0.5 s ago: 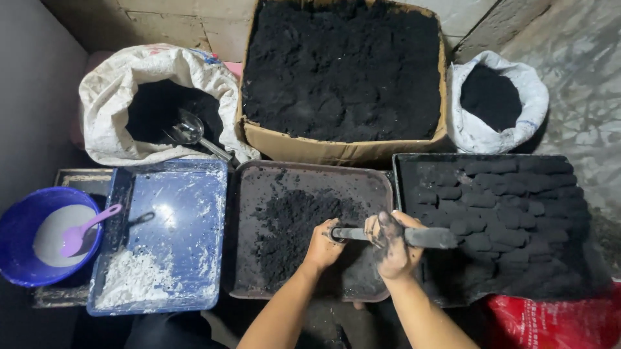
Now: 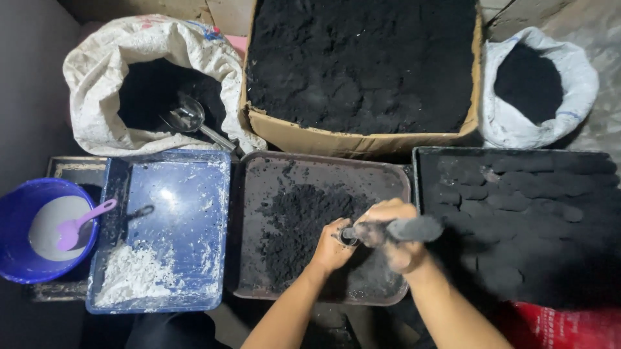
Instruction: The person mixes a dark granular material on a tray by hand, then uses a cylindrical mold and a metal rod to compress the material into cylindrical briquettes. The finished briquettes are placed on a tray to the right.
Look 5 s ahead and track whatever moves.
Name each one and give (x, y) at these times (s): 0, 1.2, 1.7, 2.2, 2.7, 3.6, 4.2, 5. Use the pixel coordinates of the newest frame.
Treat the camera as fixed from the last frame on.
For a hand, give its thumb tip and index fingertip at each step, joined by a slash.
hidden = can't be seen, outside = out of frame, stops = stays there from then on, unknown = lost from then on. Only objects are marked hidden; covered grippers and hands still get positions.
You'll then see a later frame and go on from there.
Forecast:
left hand: (358, 238)/(353, 237) (354, 240)/(353, 240) (355, 234)/(350, 238) (357, 233)/(354, 238) (357, 241)/(355, 239) (361, 255)/(365, 245) (357, 243)/(348, 246) (347, 241)/(351, 245)
right hand: (370, 233)/(369, 244) (404, 310)/(413, 330) (415, 235)/(403, 233) (380, 213)/(387, 234) (384, 209)/(388, 215) (349, 251)/(365, 263) (401, 258)/(398, 238) (388, 302)/(404, 313)

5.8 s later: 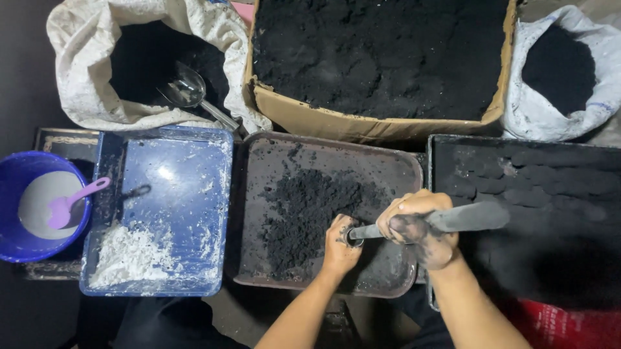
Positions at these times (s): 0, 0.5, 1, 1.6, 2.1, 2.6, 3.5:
left hand: (362, 231)/(356, 237) (361, 233)/(357, 235) (364, 241)/(361, 237) (364, 244)/(359, 241) (358, 243)/(357, 238) (354, 242)/(352, 244) (381, 255)/(375, 258)
right hand: (394, 220)/(395, 232) (412, 210)/(416, 215) (429, 223)/(433, 215) (388, 237)/(402, 269) (376, 260)/(361, 251) (394, 280)/(393, 303) (490, 320)/(470, 333)

